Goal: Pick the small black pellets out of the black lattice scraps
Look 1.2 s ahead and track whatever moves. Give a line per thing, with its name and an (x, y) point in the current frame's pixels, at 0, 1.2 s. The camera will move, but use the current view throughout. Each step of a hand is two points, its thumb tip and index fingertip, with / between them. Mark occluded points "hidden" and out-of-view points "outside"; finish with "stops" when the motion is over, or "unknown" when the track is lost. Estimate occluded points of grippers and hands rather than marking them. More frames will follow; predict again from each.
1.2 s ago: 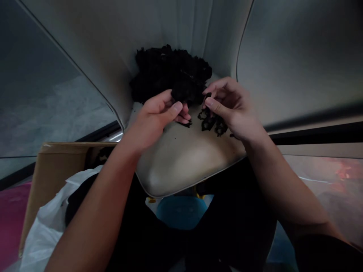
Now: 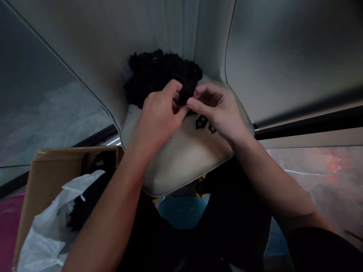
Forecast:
black lattice scrap piece: (187, 91) (222, 68)
left hand: (187, 106)/(185, 100) (195, 104)/(196, 104)
right hand: (186, 98)/(192, 101) (213, 75)/(217, 86)

